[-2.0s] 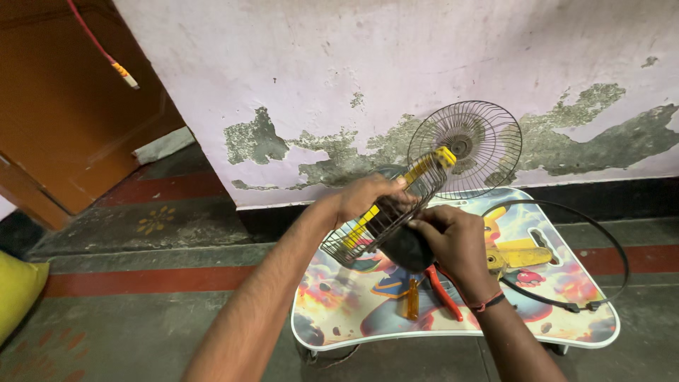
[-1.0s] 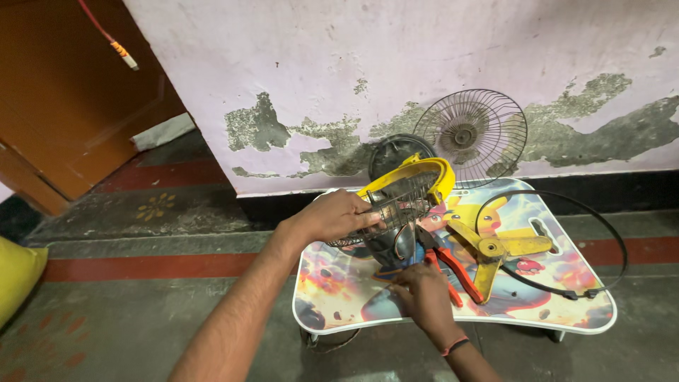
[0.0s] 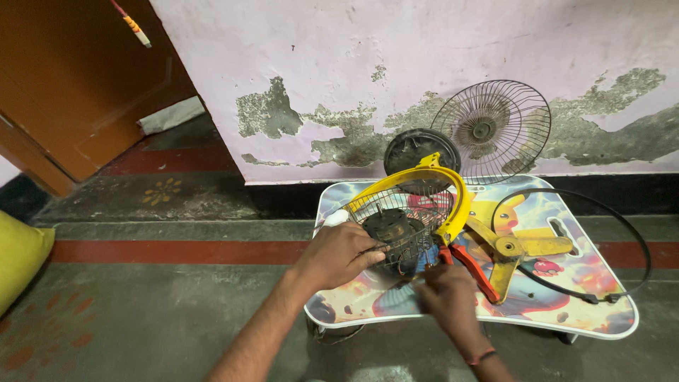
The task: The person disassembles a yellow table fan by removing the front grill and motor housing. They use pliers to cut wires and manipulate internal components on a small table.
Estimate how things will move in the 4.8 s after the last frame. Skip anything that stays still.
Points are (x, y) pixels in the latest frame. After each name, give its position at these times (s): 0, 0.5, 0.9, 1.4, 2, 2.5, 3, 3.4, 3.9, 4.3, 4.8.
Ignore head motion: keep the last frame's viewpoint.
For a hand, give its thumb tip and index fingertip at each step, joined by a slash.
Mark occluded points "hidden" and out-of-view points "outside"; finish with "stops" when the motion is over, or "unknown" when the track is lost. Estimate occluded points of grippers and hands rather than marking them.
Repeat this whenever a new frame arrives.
left hand: (383, 258)/(383, 249) (362, 283)/(363, 284) (359, 256)/(395, 256) (379, 276)/(388, 270) (385, 291)/(393, 275) (386, 287)/(391, 272) (392, 293)/(391, 270) (389, 288)/(389, 272) (395, 291)/(392, 274) stops
right hand: (415, 284)/(421, 276) (439, 206)/(434, 210) (470, 227)/(456, 213) (476, 248)/(459, 223) (468, 245)/(482, 211) (420, 251)/(418, 237) (414, 257)/(415, 249) (411, 271)/(413, 262) (410, 272)/(417, 272) (414, 269)/(420, 269) (416, 248)/(417, 243)

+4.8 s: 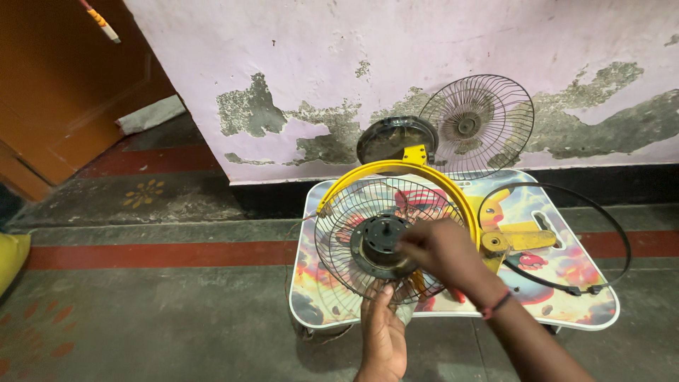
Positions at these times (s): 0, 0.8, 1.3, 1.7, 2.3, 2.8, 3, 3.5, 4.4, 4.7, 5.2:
red-handled pliers: (455, 292) (442, 250) (541, 208) (485, 237) (458, 251) (450, 260) (447, 263) (445, 264) (452, 252) (452, 254) (447, 262)
right hand: (405, 249)/(406, 243) (444, 270)/(457, 260) (509, 243)/(510, 205) (503, 265)/(497, 254) (506, 251)/(489, 238) (487, 265)/(477, 245) (481, 271)/(475, 248) (471, 265)/(478, 249) (471, 262)/(460, 222) (466, 263)/(460, 226) (482, 274)/(474, 240)

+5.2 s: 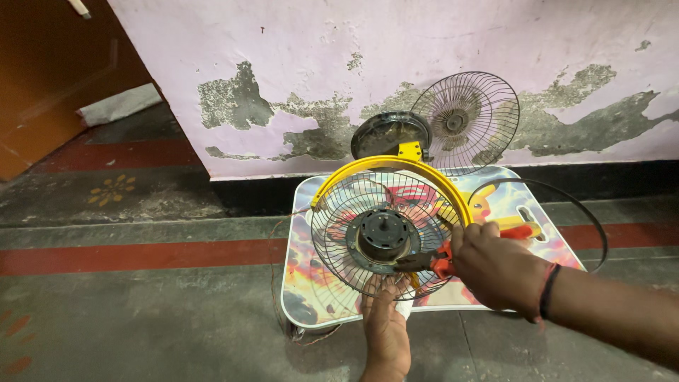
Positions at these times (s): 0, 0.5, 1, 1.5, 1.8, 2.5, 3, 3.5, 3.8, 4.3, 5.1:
red-handled pliers: (441, 260) (442, 270) (459, 224) (496, 263) (522, 312) (451, 291) (460, 270) (449, 271) stops
left hand: (391, 291)/(385, 267) (393, 290)/(386, 266) (381, 287)/(379, 268) (378, 278)/(376, 263) (370, 268)/(375, 264) (363, 260)/(372, 256) (368, 266)/(375, 260) (362, 275)/(369, 267) (365, 280)/(373, 268) (364, 287)/(370, 272) (361, 279)/(368, 268)
right hand: (474, 270)/(466, 237) (463, 280)/(462, 253) (474, 231)/(460, 199) (547, 281)/(508, 242) (571, 332)/(540, 291) (483, 298)/(469, 272) (470, 294)/(485, 281) (453, 270)/(464, 254) (426, 264)/(423, 255) (389, 281)/(383, 283) (438, 313)/(442, 305)

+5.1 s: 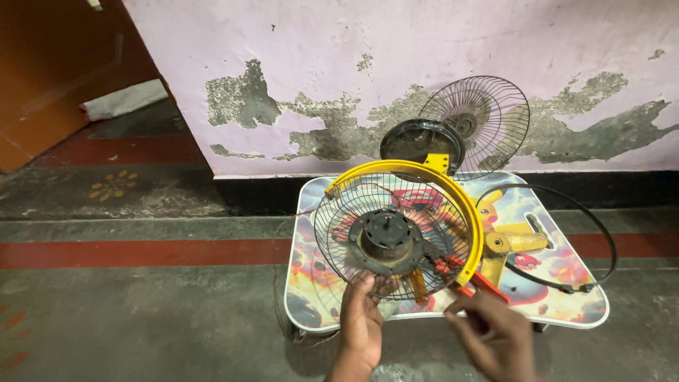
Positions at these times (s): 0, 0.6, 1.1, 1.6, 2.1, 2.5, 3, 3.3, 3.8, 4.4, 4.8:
yellow table fan with rear grill and black motor: (394, 222) (400, 227) (404, 225) (406, 220) (410, 223) (401, 221) (400, 218) (401, 216) (417, 222) (429, 219) (419, 210)
red-handled pliers: (464, 277) (464, 277) (464, 277) (464, 277) (464, 277) (464, 277) (464, 277) (464, 277) (464, 277) (524, 278) (547, 301)
left hand: (367, 280)/(373, 270) (374, 265)/(380, 260) (365, 267)/(383, 259) (354, 265)/(316, 237) (358, 278)/(356, 256) (367, 302)/(366, 265) (382, 285)/(384, 264) (377, 274)/(396, 264) (391, 256)/(405, 249) (414, 228)/(426, 222) (425, 208)/(424, 202)
right hand: (444, 316)/(448, 307) (401, 308)/(406, 307) (441, 303)/(450, 279) (430, 292)/(434, 283) (432, 304)/(444, 287) (452, 291)/(460, 273) (472, 252)/(474, 222) (485, 296)/(497, 271) (508, 322)/(522, 300) (465, 305)/(486, 266) (505, 337)/(522, 308)

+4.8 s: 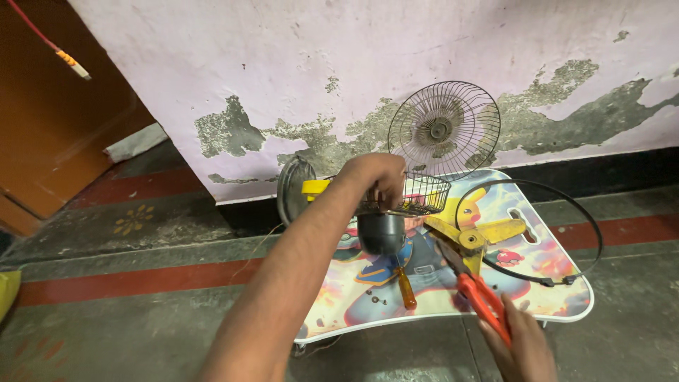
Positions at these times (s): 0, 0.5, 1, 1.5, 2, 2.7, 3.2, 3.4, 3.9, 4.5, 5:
red-handled pliers: (472, 289) (409, 279) (394, 264) (394, 263) (396, 261) (396, 267) (395, 264) (395, 263) (402, 263) (395, 263) (395, 263)
right hand: (484, 328)/(501, 296) (417, 333)/(390, 296) (409, 322)/(376, 277) (408, 319)/(374, 279) (408, 315)/(372, 280) (417, 323)/(379, 284) (411, 317)/(372, 280) (412, 319)/(370, 281) (403, 312)/(380, 282) (411, 319)/(370, 283) (412, 320)/(368, 284)

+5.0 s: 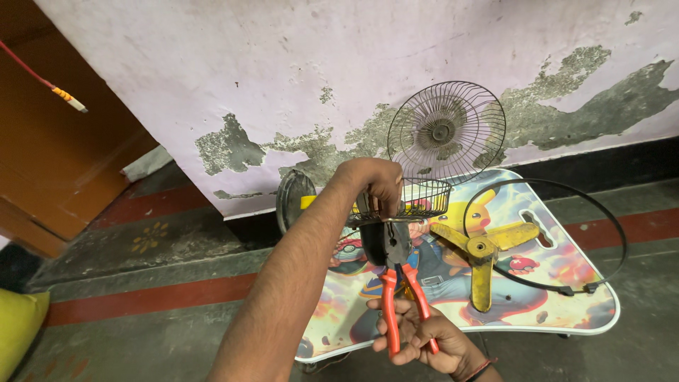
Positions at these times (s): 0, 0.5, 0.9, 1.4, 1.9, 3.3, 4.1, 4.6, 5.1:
right hand: (421, 344)/(374, 303) (419, 338)/(375, 307) (396, 329)/(385, 305) (415, 349)/(375, 299) (412, 344)/(373, 306) (402, 329)/(384, 300) (425, 342)/(374, 305) (426, 342)/(373, 305) (402, 329)/(387, 301)

